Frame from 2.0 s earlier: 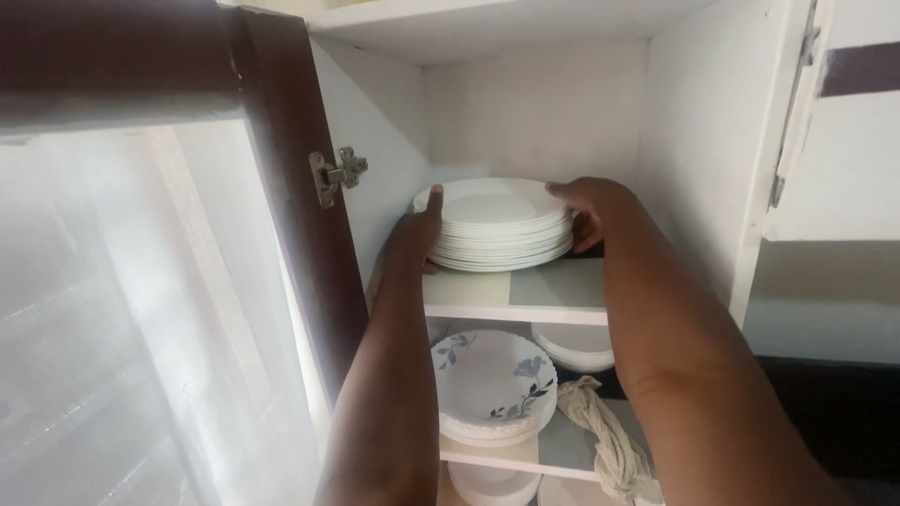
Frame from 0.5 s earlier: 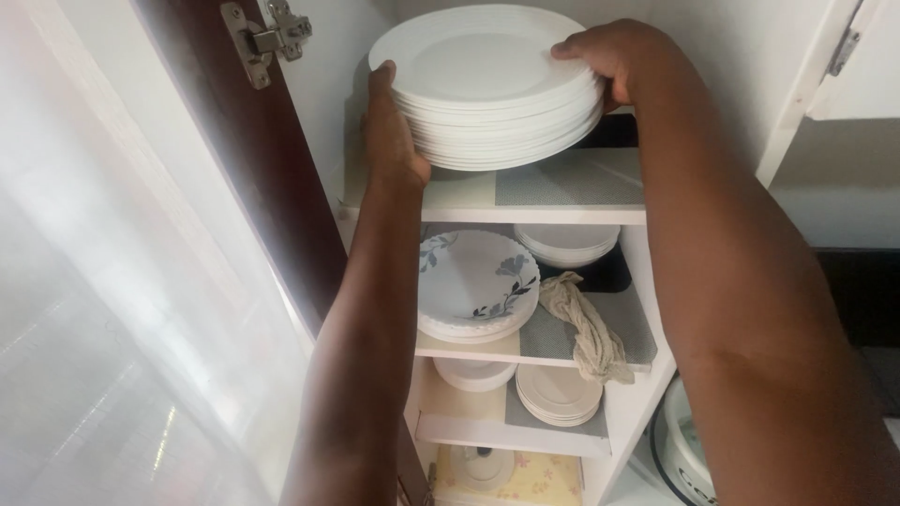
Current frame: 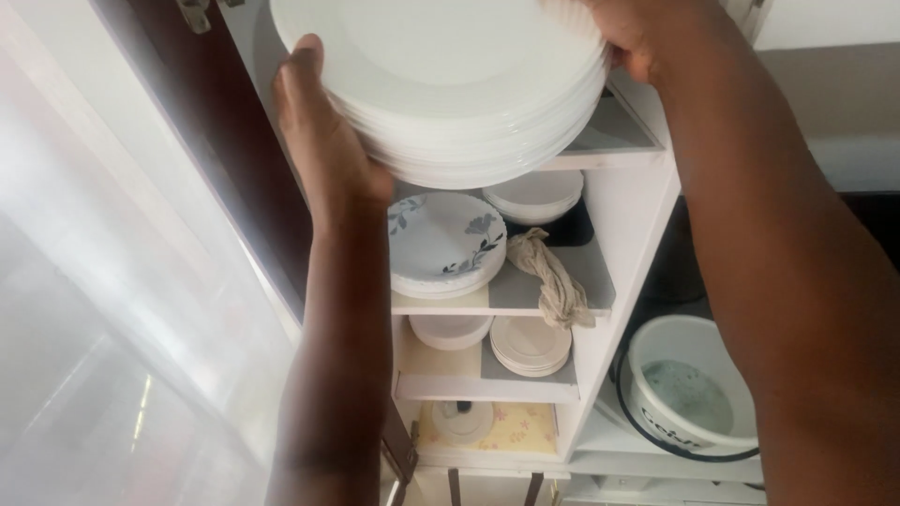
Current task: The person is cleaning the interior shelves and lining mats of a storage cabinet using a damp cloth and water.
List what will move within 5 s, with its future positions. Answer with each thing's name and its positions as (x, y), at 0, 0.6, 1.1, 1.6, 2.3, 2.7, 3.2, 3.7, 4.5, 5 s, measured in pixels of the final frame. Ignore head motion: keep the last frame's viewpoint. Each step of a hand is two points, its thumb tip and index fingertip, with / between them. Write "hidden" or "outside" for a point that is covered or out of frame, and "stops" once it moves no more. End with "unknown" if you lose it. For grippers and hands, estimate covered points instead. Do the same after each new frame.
stack of plain white dinner plates: (444, 67) (487, 324) outside outside outside outside outside outside outside outside
left hand: (315, 54)/(310, 43) (396, 443)/(372, 373) (631, 503)/(558, 434) (817, 479)/(746, 432) (891, 455)/(868, 435) (848, 433)/(828, 416) (818, 426)/(784, 410) (814, 420)/(784, 407) (805, 427)/(781, 411) (801, 433)/(772, 425)
right hand: outside (611, 260)/(596, 225) (830, 470)/(824, 422) outside outside outside outside outside outside outside

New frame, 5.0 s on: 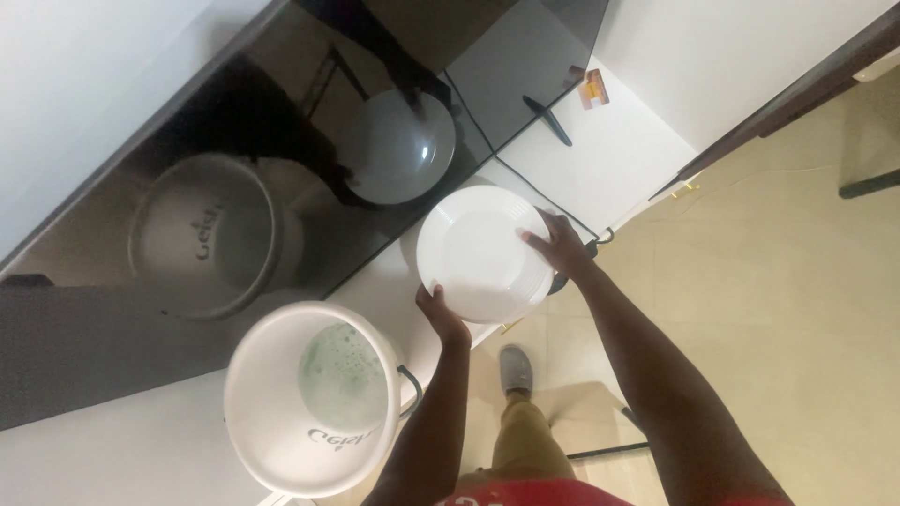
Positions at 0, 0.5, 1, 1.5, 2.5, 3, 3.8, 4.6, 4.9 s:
stack of plain white dinner plates: (485, 254) (570, 362) (570, 362) (570, 362) (570, 362) hidden hidden hidden hidden
left hand: (440, 289)/(426, 280) (500, 421)/(500, 419) outside outside outside outside unknown
right hand: (525, 234)/(535, 209) (598, 327)/(588, 320) (491, 477)/(489, 449) outside outside outside unknown

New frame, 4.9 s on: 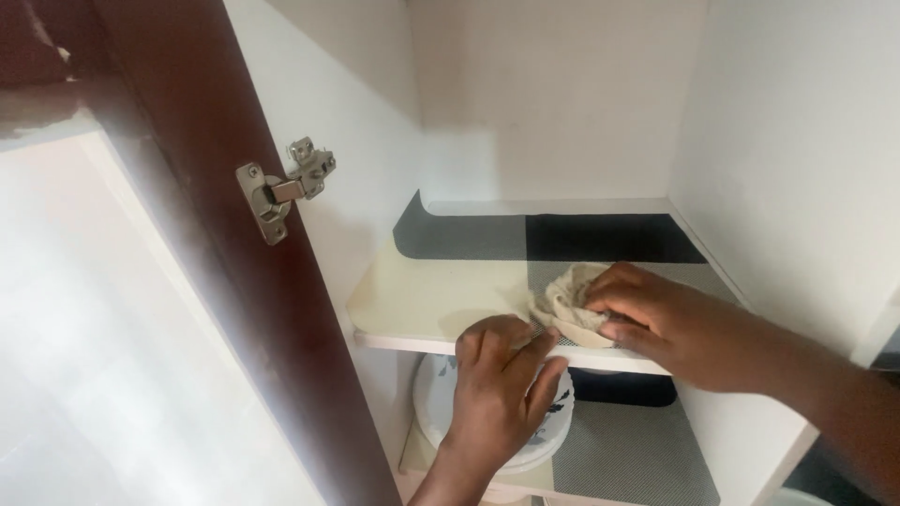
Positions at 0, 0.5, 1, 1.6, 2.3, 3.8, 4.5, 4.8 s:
beige cleaning cloth: (572, 302) (493, 293) (442, 250) (564, 210) (458, 244) (512, 206) (584, 194) (539, 155)
left hand: (563, 364)/(550, 333) (556, 360)/(543, 340) (557, 363)/(537, 327) (552, 358)/(534, 331) (554, 366)/(535, 341) stops
right hand: (609, 336)/(602, 320) (521, 312)/(492, 298) (447, 281)/(425, 254) (527, 228)/(544, 205) (450, 201)/(442, 203) (487, 231)/(494, 204) (579, 157)/(578, 151) (541, 102)/(523, 98)

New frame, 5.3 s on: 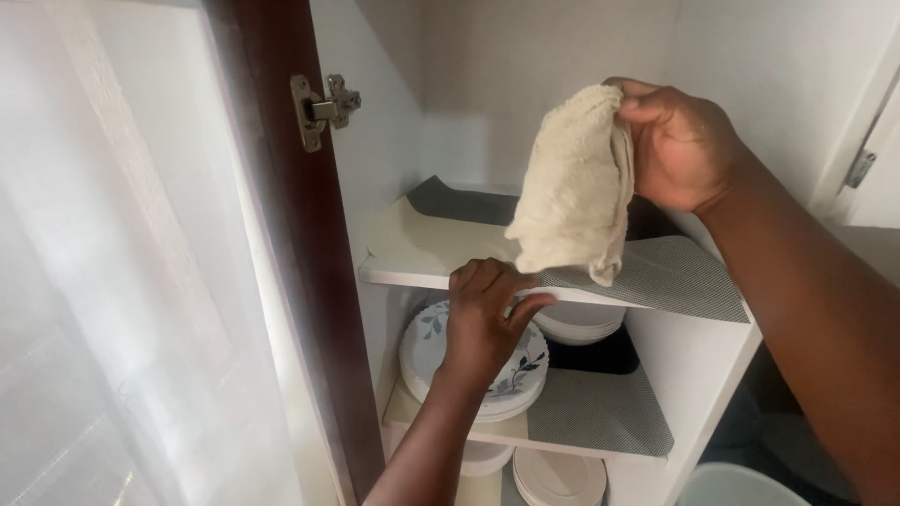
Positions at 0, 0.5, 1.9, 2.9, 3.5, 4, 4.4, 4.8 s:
beige cleaning cloth: (574, 186) (550, 249) (436, 211) (464, 248) (548, 289) (551, 302) (584, 305) (623, 309)
left hand: (554, 302)/(533, 286) (567, 306)/(547, 288) (537, 298)/(514, 267) (463, 248)/(392, 207) (459, 257)/(423, 253) (505, 263)/(496, 238) (539, 287)/(515, 258) (541, 291)/(508, 261)
right hand: (630, 100)/(590, 114) (545, 213)/(536, 196) (447, 195)/(441, 198) (443, 230)/(439, 243) (533, 280)/(514, 280) (548, 288)/(556, 271) (588, 290)/(590, 268) (628, 303)/(633, 277)

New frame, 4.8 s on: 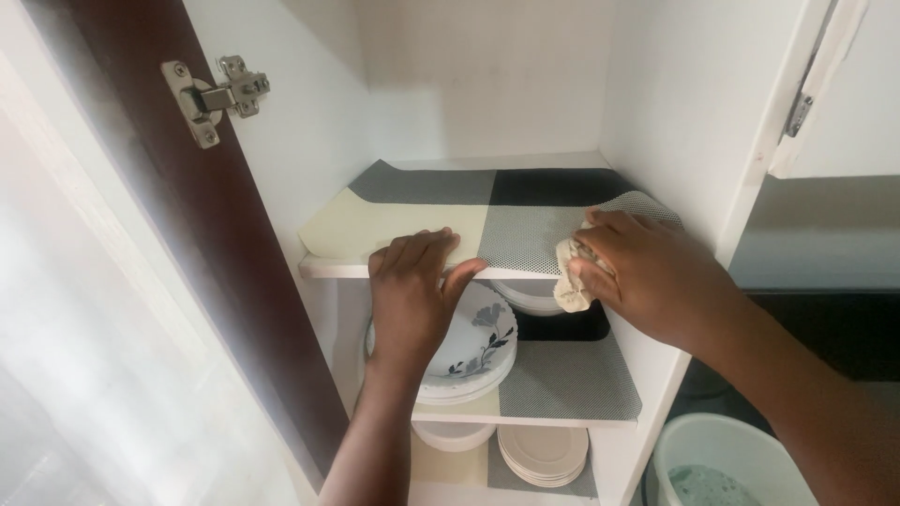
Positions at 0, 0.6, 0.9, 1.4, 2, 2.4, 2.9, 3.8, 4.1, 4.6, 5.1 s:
beige cleaning cloth: (572, 274) (617, 295) (632, 261) (674, 199) (714, 201) (709, 206) (656, 196) (475, 217) (503, 192) (426, 200) (424, 205)
cream, grey and black shelf mat: (492, 212) (492, 212) (492, 212) (481, 210) (480, 182) (476, 173) (472, 213) (442, 203) stops
left hand: (484, 265)/(451, 239) (490, 277)/(447, 239) (487, 274)/(443, 237) (494, 269)/(443, 236) (439, 198)/(414, 220) (457, 214)/(437, 207) (488, 279)/(487, 245) (485, 280)/(460, 239) stops
right hand: (574, 268)/(582, 240) (622, 290)/(628, 261) (644, 244)/(639, 232) (706, 173)/(680, 171) (768, 182)/(706, 179) (767, 187)/(705, 172) (697, 175)/(657, 159) (489, 221)/(477, 204) (522, 207)/(516, 198) (440, 203)/(424, 191) (459, 216)/(462, 213)

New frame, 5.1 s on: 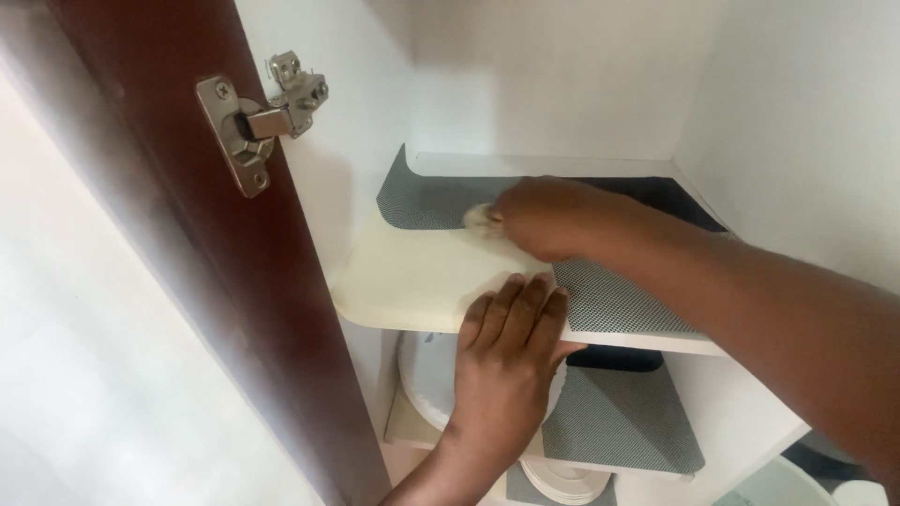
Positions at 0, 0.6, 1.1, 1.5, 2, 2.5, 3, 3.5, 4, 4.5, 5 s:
beige cleaning cloth: (482, 221) (511, 181) (593, 173) (547, 208) (565, 253) (562, 195) (523, 240) (470, 190) (523, 171) (443, 205) (544, 169)
right hand: (525, 239)/(525, 233) (503, 190)/(476, 177) (569, 182)/(537, 165) (587, 230)/(563, 213) (614, 253)/(579, 238) (603, 217)/(584, 199) (555, 249)/(526, 225) (487, 197)/(463, 185) (523, 159)/(500, 155) (466, 209)/(423, 192) (513, 137)/(511, 145)

